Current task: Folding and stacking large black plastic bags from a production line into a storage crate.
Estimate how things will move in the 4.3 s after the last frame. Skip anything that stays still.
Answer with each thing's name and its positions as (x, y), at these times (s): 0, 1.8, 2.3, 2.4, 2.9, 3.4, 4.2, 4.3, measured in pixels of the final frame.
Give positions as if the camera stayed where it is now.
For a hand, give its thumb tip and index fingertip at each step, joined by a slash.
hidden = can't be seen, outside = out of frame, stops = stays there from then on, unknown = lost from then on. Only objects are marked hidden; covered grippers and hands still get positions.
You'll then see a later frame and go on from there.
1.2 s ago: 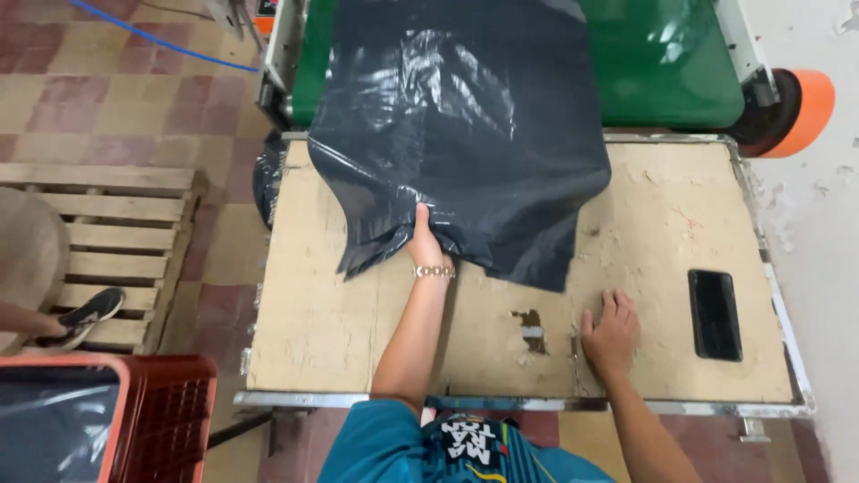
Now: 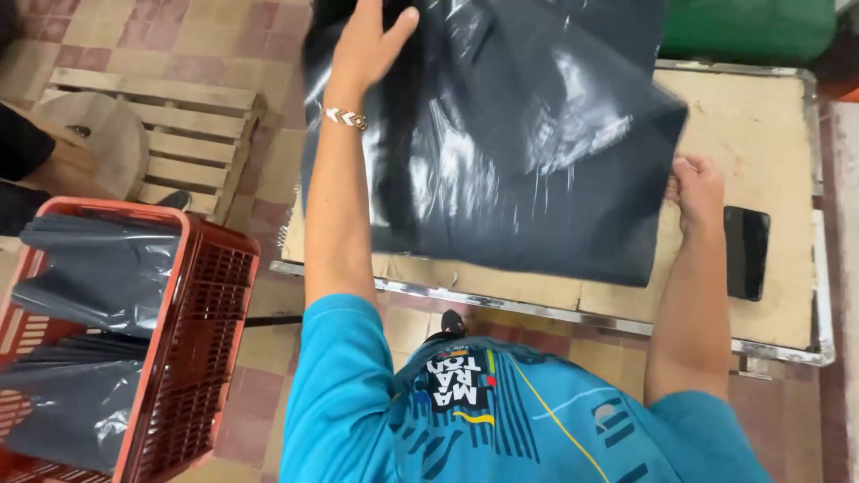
black plastic bag bundle: (490, 134) (486, 128) (495, 133) (508, 143) (502, 132) (499, 137) (502, 150) (504, 151)
left hand: (411, 14)/outside (338, 219)/(338, 223) (333, 226)/(330, 231) (335, 228)/(334, 232) (335, 225)/(333, 232) (432, 241)/(431, 219) (441, 124)/(432, 90) (479, 131)/(482, 99)

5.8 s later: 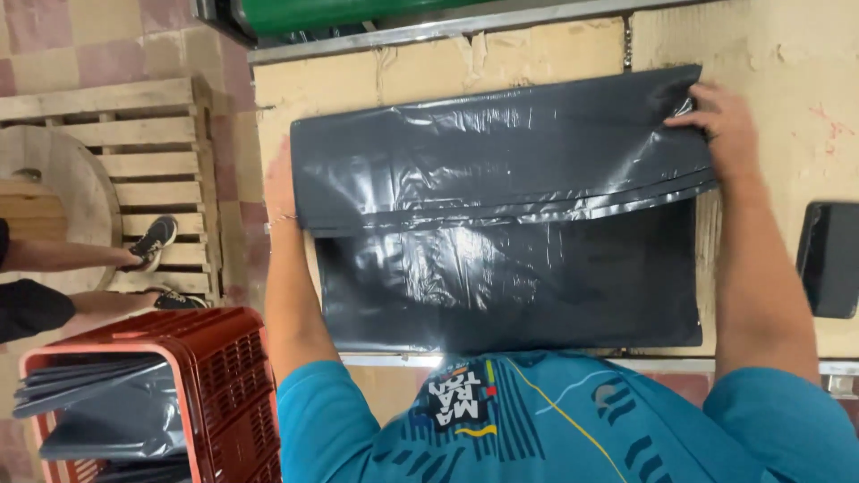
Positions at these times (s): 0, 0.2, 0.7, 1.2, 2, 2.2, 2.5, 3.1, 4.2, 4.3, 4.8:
black plastic bag bundle: (503, 215) (502, 223) (523, 223) (501, 278) (497, 287) (496, 284) (502, 281) (500, 273) (514, 268) (513, 276) (523, 295)
left hand: (290, 166)/(294, 149) (310, 136)/(305, 121) (348, 134)/(340, 114) (261, 246)/(279, 233) (394, 357)/(375, 342) (479, 323)/(473, 292) (391, 321)/(355, 296) (473, 265)/(444, 217) (409, 331)/(406, 328) (414, 340)/(410, 339) (485, 230)/(479, 264)
right hand: (697, 116)/(674, 119) (661, 100)/(651, 92) (656, 96)/(663, 70) (771, 185)/(757, 179) (619, 336)/(633, 296) (474, 320)/(471, 282) (572, 298)/(602, 259) (531, 241)/(553, 196) (456, 343)/(454, 306) (440, 350)/(441, 314) (527, 345)/(521, 340)

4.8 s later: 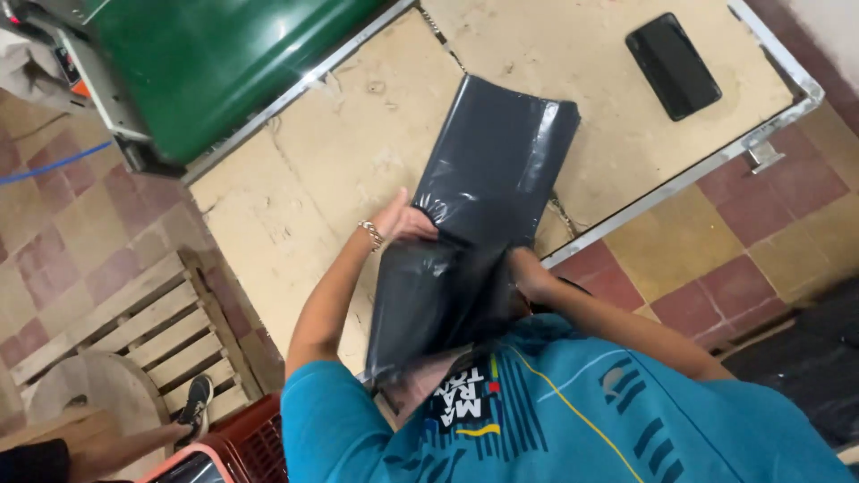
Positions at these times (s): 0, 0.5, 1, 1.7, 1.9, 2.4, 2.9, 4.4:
black plastic bag bundle: (470, 228) (498, 177) (489, 173) (478, 209) (411, 293) outside outside outside
left hand: (404, 191)/(424, 226) (417, 206)/(415, 213) (469, 194)/(436, 167) (441, 263)/(429, 255) (392, 370)/(377, 360) outside outside outside
right hand: (500, 268)/(495, 268) (517, 249)/(523, 250) (494, 289)/(471, 242) (519, 158)/(509, 151) (412, 236)/(393, 213) outside outside outside

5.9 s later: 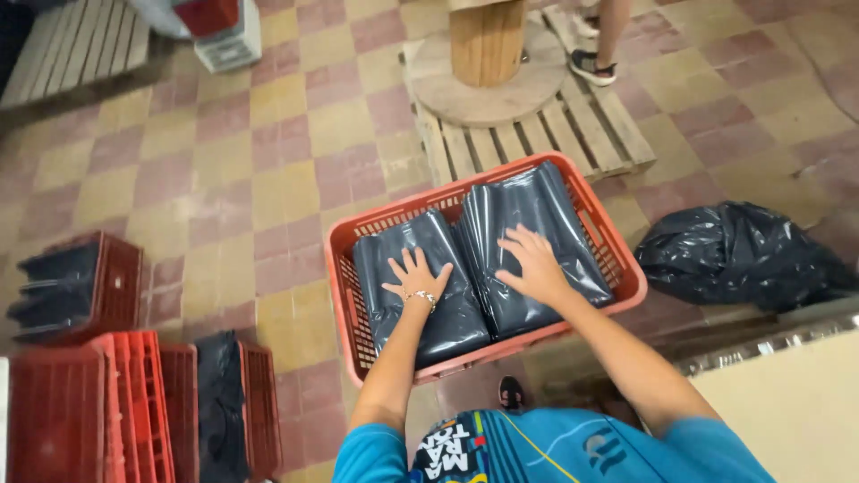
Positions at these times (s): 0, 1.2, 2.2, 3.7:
black plastic bag bundle: (419, 288) (397, 234) stops
left hand: (453, 267)/(420, 246) outside (826, 421)/(836, 444) outside
right hand: (496, 277)/(498, 243) outside outside outside

